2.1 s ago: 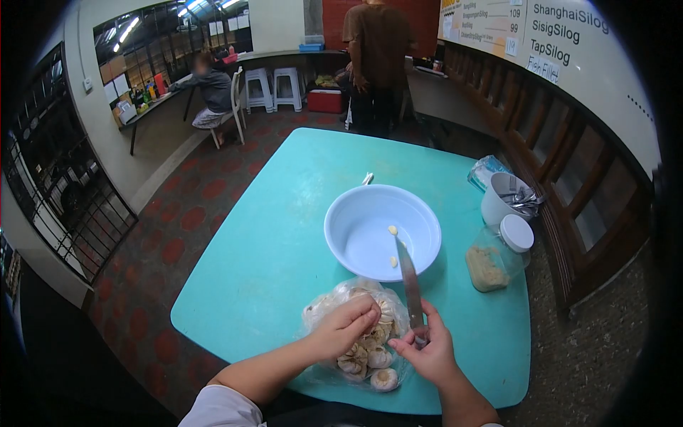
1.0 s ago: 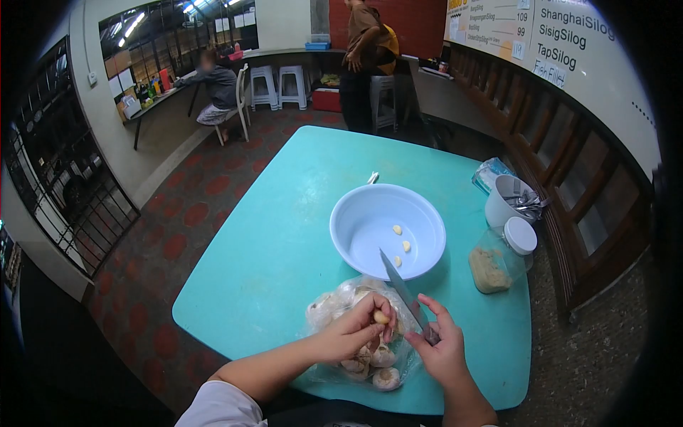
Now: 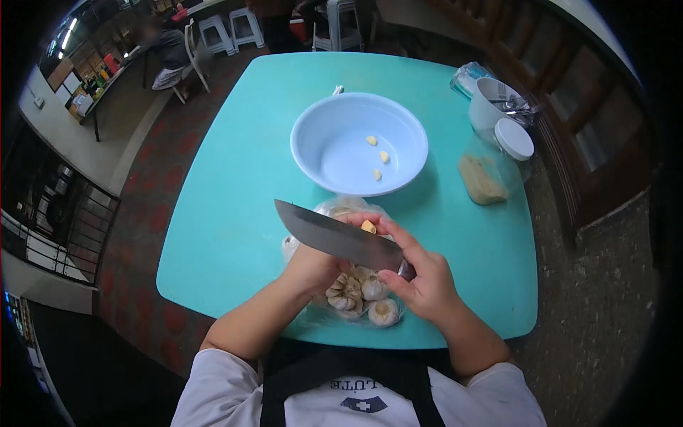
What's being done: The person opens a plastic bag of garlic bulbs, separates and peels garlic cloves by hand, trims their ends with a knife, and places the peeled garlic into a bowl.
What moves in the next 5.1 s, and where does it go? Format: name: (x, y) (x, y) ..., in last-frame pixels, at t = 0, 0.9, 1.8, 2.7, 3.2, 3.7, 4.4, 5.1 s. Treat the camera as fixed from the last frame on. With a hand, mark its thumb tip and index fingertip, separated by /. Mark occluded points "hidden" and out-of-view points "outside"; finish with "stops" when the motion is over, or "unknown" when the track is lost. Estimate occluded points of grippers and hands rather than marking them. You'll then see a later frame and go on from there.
large kitchen knife: (350, 241) (344, 250) (350, 243) (336, 247) (331, 240) (335, 247) (336, 238) (355, 209)
left hand: (361, 234)/(374, 217) (366, 239)/(379, 223) (355, 254)/(369, 220) (354, 256)/(368, 221) (357, 255)/(368, 215) (354, 254)/(377, 221) (377, 258)/(376, 233) (375, 242)/(377, 216)
right hand: (381, 275)/(390, 221) (378, 279)/(383, 222) (374, 274)/(381, 219) (368, 279)/(374, 224) (364, 278)/(374, 223) (371, 278)/(378, 222) (370, 274)/(379, 223) (391, 254)/(378, 225)

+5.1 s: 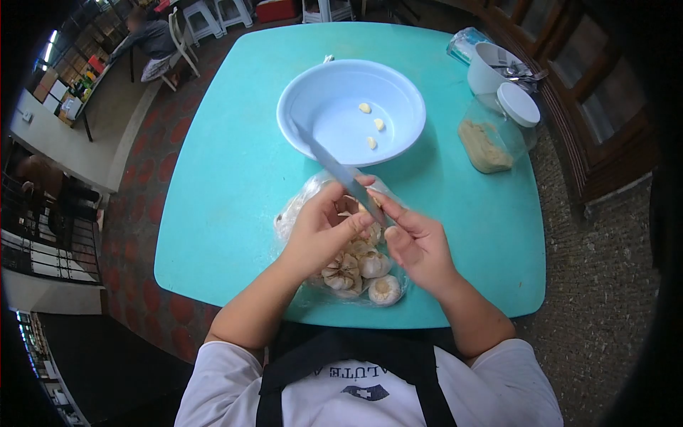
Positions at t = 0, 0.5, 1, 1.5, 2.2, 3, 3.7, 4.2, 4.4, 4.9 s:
large kitchen knife: (346, 179) (389, 154) (340, 187) (344, 209) (383, 178) (370, 194) (421, 168) (359, 178) (338, 190) (326, 235)
garlic clove: (374, 201) (367, 207) (363, 194) (362, 202) (362, 212) (357, 219) (349, 237) (329, 184) (343, 187) (358, 213)
left hand: (370, 216)/(372, 186) (365, 220)/(374, 190) (346, 201)/(356, 176) (361, 222)/(363, 197) (358, 216)/(364, 202) (359, 224)/(365, 211) (346, 253)/(362, 214) (329, 193)/(336, 168) (342, 202)/(341, 176) (353, 223)/(352, 199)
right hand: (388, 228)/(373, 197) (415, 206)/(389, 182) (384, 235)/(377, 192) (373, 247)/(377, 194) (408, 219)/(381, 201) (404, 243)/(377, 208) (441, 219)/(407, 183) (398, 235)/(374, 203) (384, 241)/(368, 204) (368, 268)/(372, 199)

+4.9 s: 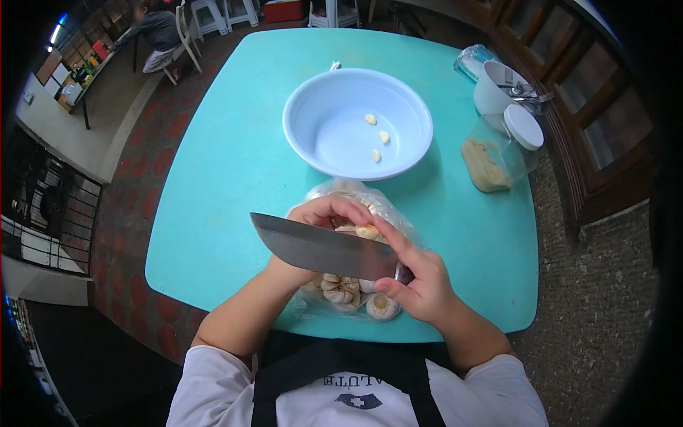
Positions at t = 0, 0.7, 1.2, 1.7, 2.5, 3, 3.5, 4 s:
large kitchen knife: (333, 252) (333, 252) (334, 252) (335, 246) (367, 197) (373, 189) (336, 238) (334, 236)
left hand: (362, 242)/(361, 217) (353, 229)/(364, 214) (352, 225)/(363, 212) (350, 221)/(360, 214) (359, 228)/(370, 210) (368, 236)/(379, 215) (356, 223)/(366, 205) (358, 223)/(364, 205)
right hand: (373, 286)/(381, 218) (380, 285)/(383, 225) (379, 285)/(385, 219) (378, 284)/(385, 219) (411, 253)/(383, 227) (413, 246)/(388, 216) (386, 280)/(388, 217) (379, 275)/(383, 217)

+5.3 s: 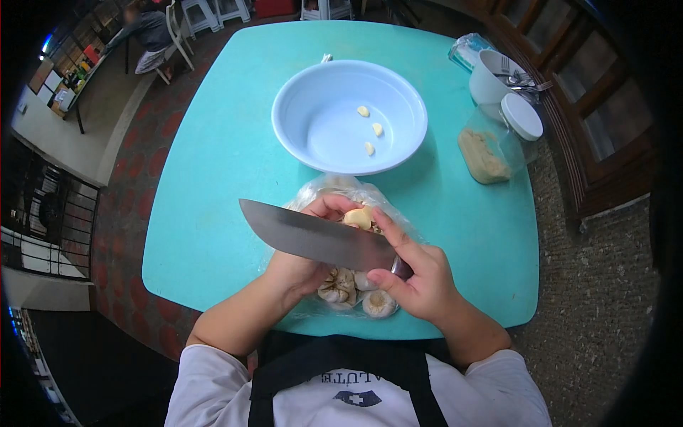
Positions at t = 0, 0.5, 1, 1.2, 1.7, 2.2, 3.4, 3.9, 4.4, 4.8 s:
large kitchen knife: (324, 240) (337, 211) (329, 222) (338, 209) (358, 193) (357, 194) (339, 217) (342, 210) (357, 186) (345, 205)
garlic clove: (357, 219) (361, 219) (364, 220) (360, 213) (357, 215) (360, 217) (339, 192) (366, 216) (358, 220) (352, 215)
left hand: (349, 224)/(350, 202) (355, 227)/(354, 204) (351, 231)/(351, 211) (352, 234)/(350, 211) (351, 213)/(350, 197) (359, 233)/(353, 200) (331, 202)/(332, 180) (356, 239)/(353, 203) (356, 234)/(339, 221) (347, 226)/(339, 203)
right hand: (369, 278)/(380, 210) (382, 268)/(381, 212) (382, 272)/(379, 214) (393, 261)/(377, 222) (402, 242)/(373, 222) (405, 242)/(374, 224) (391, 258)/(384, 222) (384, 266)/(378, 214) (399, 251)/(379, 218) (407, 248)/(391, 208)

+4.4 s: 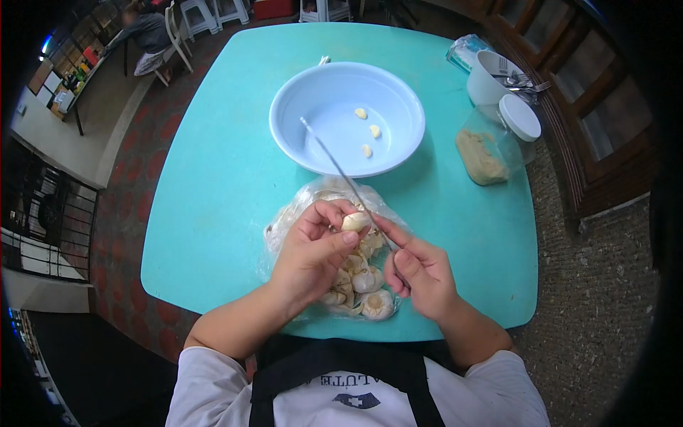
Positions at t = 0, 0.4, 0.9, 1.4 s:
large kitchen knife: (353, 188) (342, 207) (327, 233) (334, 215)
left hand: (353, 236)/(336, 224) (343, 228)/(335, 206) (359, 242)/(346, 197) (357, 241)/(347, 201)
right hand: (396, 253)/(376, 220) (404, 250)/(388, 210) (377, 277)/(380, 217) (386, 261)/(375, 218)

